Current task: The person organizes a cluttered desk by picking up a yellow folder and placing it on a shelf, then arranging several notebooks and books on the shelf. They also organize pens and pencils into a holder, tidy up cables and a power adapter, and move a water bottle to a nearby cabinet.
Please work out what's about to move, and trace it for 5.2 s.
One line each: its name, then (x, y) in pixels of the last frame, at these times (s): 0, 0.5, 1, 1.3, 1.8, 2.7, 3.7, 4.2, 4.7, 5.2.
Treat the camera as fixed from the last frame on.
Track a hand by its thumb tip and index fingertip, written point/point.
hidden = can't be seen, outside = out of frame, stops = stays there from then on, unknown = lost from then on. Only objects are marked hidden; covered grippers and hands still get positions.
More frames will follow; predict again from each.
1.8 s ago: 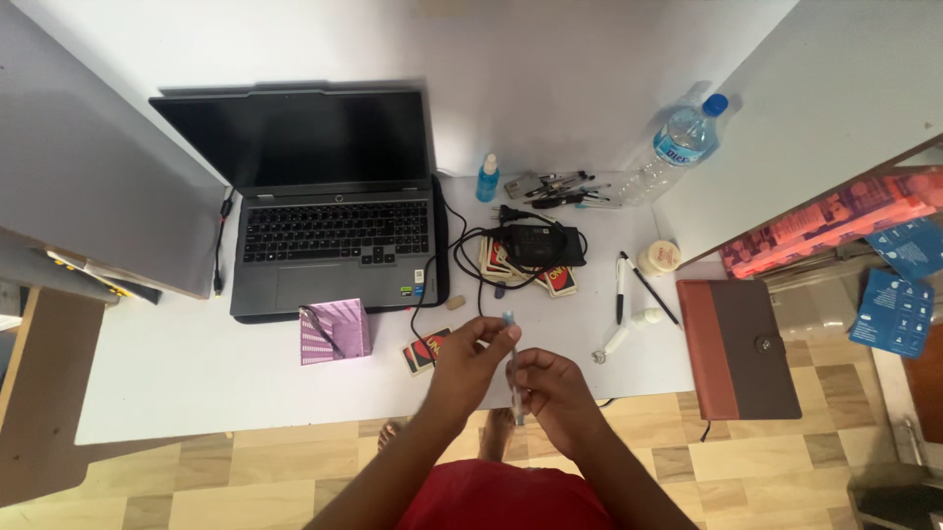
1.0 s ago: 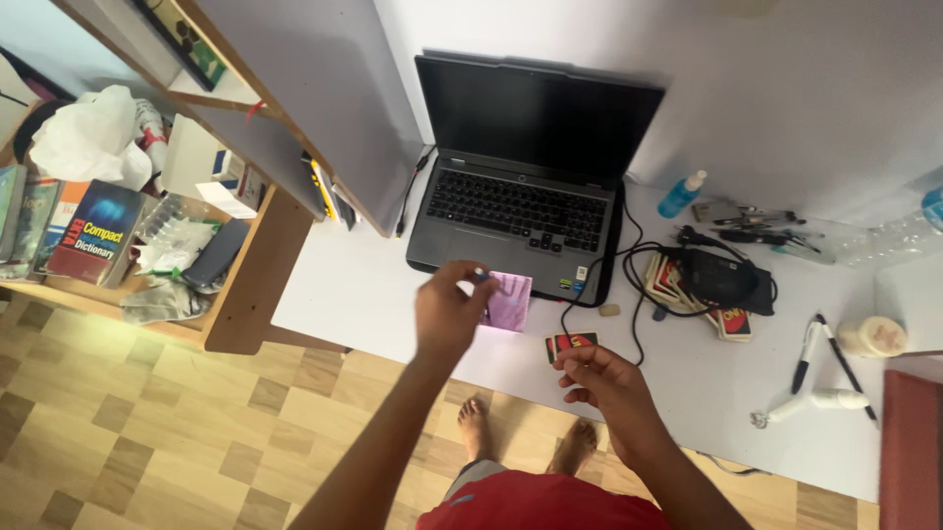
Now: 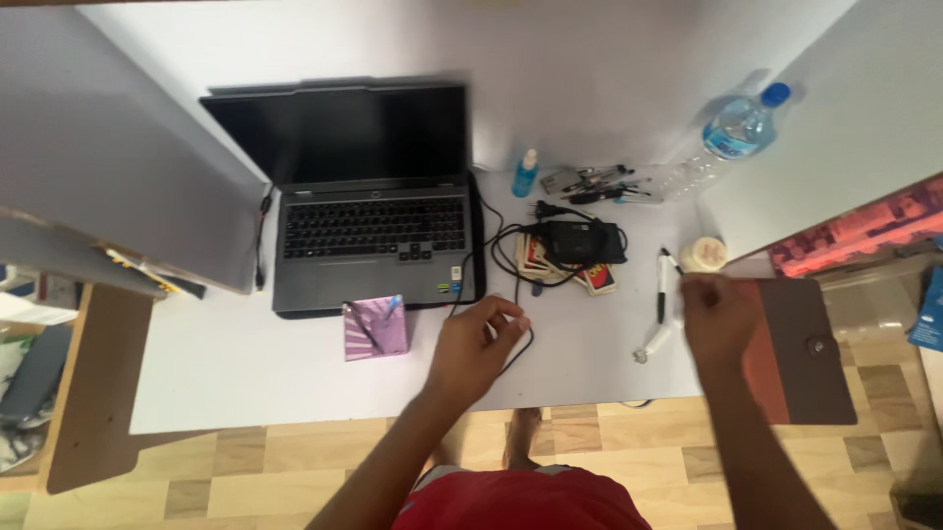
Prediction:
long black pencil: (675, 265) (690, 280) (701, 249) (648, 281) (496, 275) (373, 311) stops
white and black pen: (662, 287) (662, 287) (662, 287) (662, 287) (662, 287) (662, 287) (654, 284) (650, 283) (610, 297) (588, 295)
left hand: (523, 323)/(516, 316) (616, 326)/(605, 324) (616, 322)/(604, 317) (615, 325)/(591, 281) (498, 385)/(496, 390) (456, 408)/(456, 409) (590, 361)/(583, 361) (613, 344)/(603, 345) (586, 323)/(566, 299) (488, 314)/(498, 325)
right hand: (683, 284)/(686, 283) (711, 312)/(716, 302) (747, 280)/(744, 269) (694, 277)/(686, 265) (506, 242)/(504, 252) (406, 290)/(411, 275) (667, 281)/(670, 272) (647, 272)/(668, 251) (628, 294)/(618, 290) (640, 264)/(615, 296)

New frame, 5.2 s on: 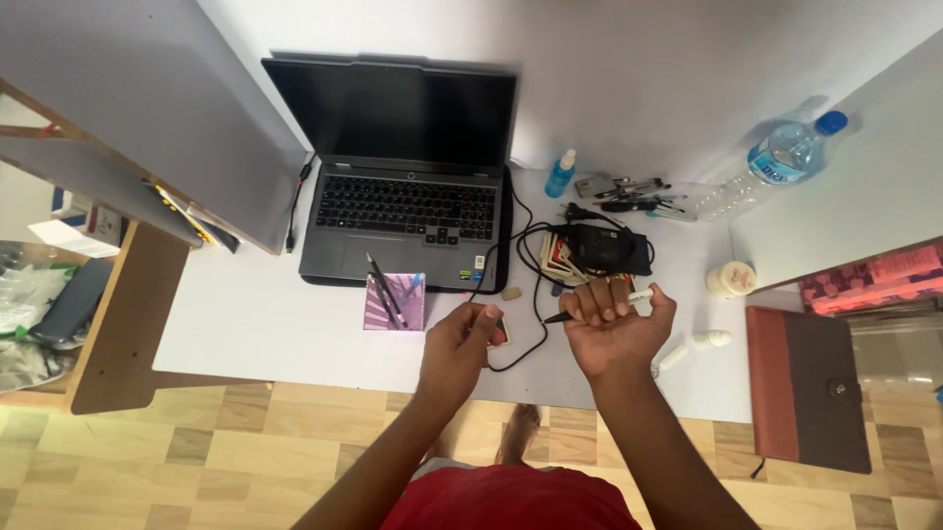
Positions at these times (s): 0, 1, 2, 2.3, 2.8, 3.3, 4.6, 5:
white and black pen: (598, 306) (416, 327) (378, 292) (391, 291) (384, 295) (389, 285) stops
left hand: (494, 310)/(502, 323) (393, 314)/(398, 306) (400, 382)/(393, 382) (365, 340)/(354, 309) (384, 370)/(390, 343) (399, 390)/(381, 315) (556, 354)/(537, 345) (597, 338)/(577, 326)
right hand: (658, 283)/(626, 311) (411, 333)/(410, 315) (366, 266)/(379, 270) (393, 244)/(400, 261) (373, 265)/(382, 285) (381, 254)/(392, 263) (628, 223)/(629, 217) (629, 214)/(622, 204)

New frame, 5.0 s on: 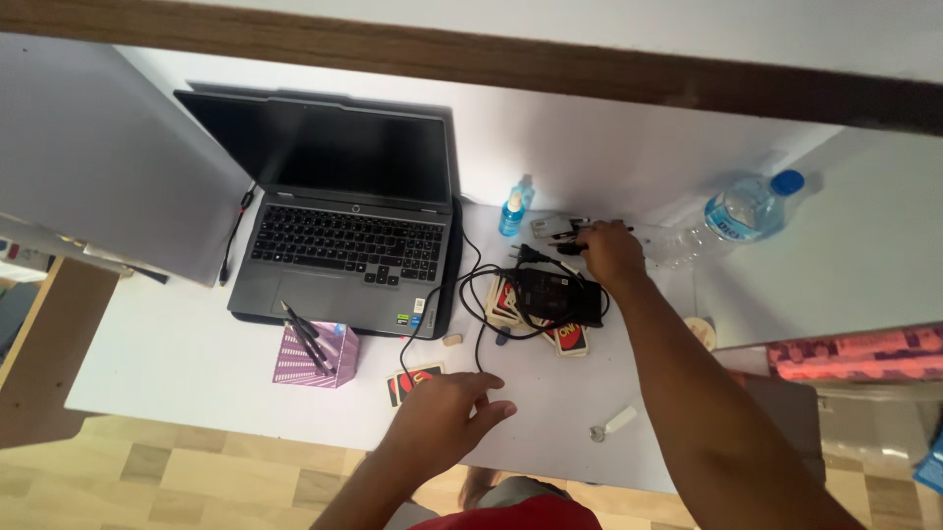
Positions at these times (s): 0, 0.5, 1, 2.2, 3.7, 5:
black capped pen: (578, 249) (575, 264) (575, 245) (332, 349) (273, 347) hidden
dark pencil: hidden hidden hidden (424, 385) (326, 309) (319, 340)
left hand: (508, 408)/(495, 389) (517, 410)/(504, 393) (512, 415)/(500, 397) (315, 390)/(336, 392) (259, 428)/(263, 420) (451, 412)/(443, 404)
right hand: (587, 254)/(580, 243) (583, 273)/(583, 258) (573, 260)/(577, 243) (420, 331)/(416, 339) (294, 297)/(311, 317) (614, 276)/(621, 268)

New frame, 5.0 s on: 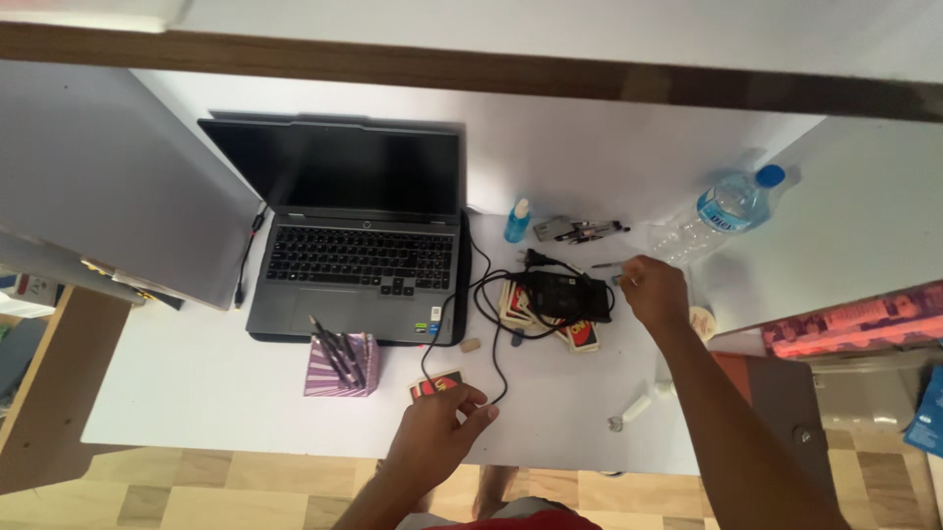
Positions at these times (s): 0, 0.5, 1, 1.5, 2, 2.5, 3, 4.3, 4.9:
thin gray pen: (611, 265) (589, 273) (555, 311) (521, 311) (509, 308) (460, 329) (390, 369) (199, 434) (282, 408)
clear pen with dark ends: (586, 231) (586, 231) (586, 231) (586, 231) (575, 238) (563, 283) (448, 372) (281, 375) (261, 379)
left hand: (491, 411)/(479, 407) (543, 377)/(528, 374) (559, 336)/(546, 314) (528, 323)/(542, 320) (515, 324)/(528, 319) (461, 335)/(485, 339) (384, 361)/(411, 366) (187, 437)/(213, 436) (253, 422)/(276, 420)
right hand: (619, 279)/(624, 270) (602, 268)/(594, 266) (563, 295)/(559, 291) (604, 241)/(593, 233) (601, 251)/(594, 244) (569, 276)/(562, 254) (452, 354)/(434, 325) (281, 388)/(288, 380) (291, 392)/(292, 391)

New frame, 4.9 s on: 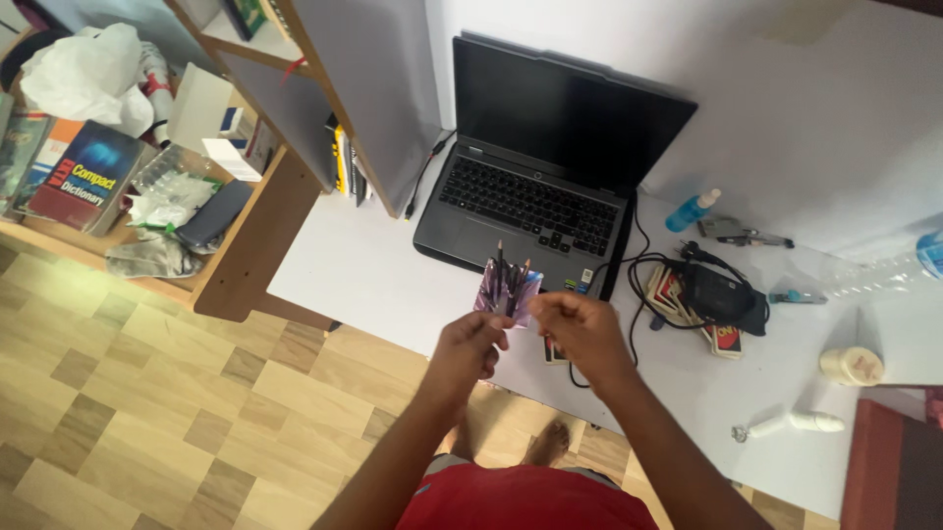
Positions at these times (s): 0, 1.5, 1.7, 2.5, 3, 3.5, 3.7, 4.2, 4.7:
beige eraser: (618, 314) (618, 314) (618, 314) (618, 314) (635, 329) (659, 349) (638, 369) (613, 388) hidden
small blue sharpener: (657, 322) (657, 322) (657, 322) (657, 322) (657, 322) (657, 322) (669, 330) (658, 363) hidden
left hand: (497, 324)/(512, 329) (541, 348)/(530, 343) (567, 353)/(555, 349) (661, 348)/(654, 337) (665, 332)/(658, 326) (693, 351)/(694, 355) (676, 379)/(666, 377) (646, 392)/(631, 389) (618, 383)/(608, 361)
right hand: (538, 309)/(530, 307) (649, 262)/(648, 262) (735, 298)/(731, 303) (741, 393)/(740, 394) (722, 422)/(721, 424) (697, 348)/(713, 331) (687, 336)/(701, 329) (693, 361)/(680, 357) (611, 344)/(591, 350)

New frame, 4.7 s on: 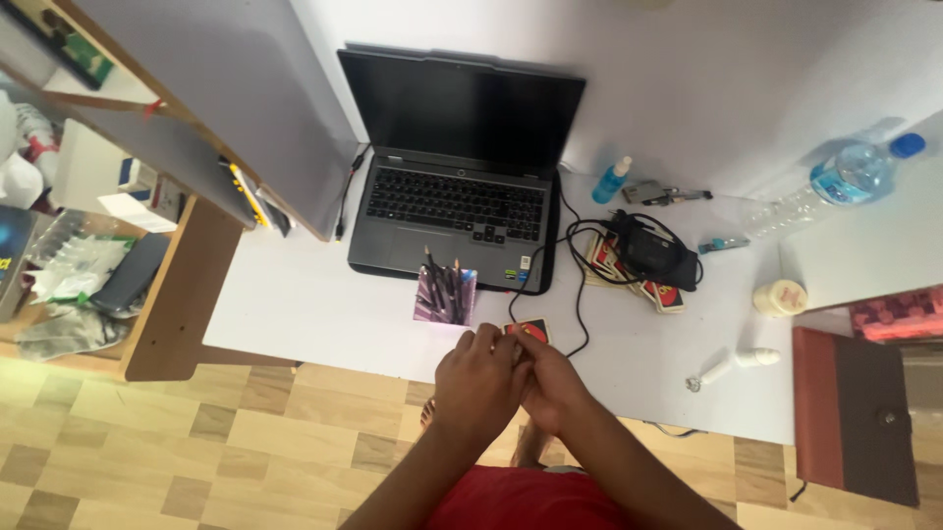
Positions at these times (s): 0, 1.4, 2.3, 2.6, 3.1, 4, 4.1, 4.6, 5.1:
clear pen with black cap: (687, 196) (687, 196) (687, 196) (678, 204) (700, 236) (720, 240) stops
small metal drawing compass: (662, 197) (662, 197) (662, 197) (665, 207) (670, 209) (678, 211) (691, 206) (615, 275) (450, 294)
left hand: (523, 363)/(511, 343) (568, 358)/(558, 353) (703, 280)/(687, 279) (690, 295)/(674, 292) (687, 309)/(670, 306) (678, 321)/(660, 319) (679, 321)/(662, 318) (639, 264)/(630, 266) (462, 279)/(459, 280)
right hand: (523, 326)/(505, 336) (645, 296)/(640, 291) (701, 216)/(698, 199) (698, 211)/(686, 189) (689, 238)/(691, 227) (694, 219)/(694, 211) (702, 211)/(699, 204) (638, 278)/(629, 276) (542, 308)/(538, 306)

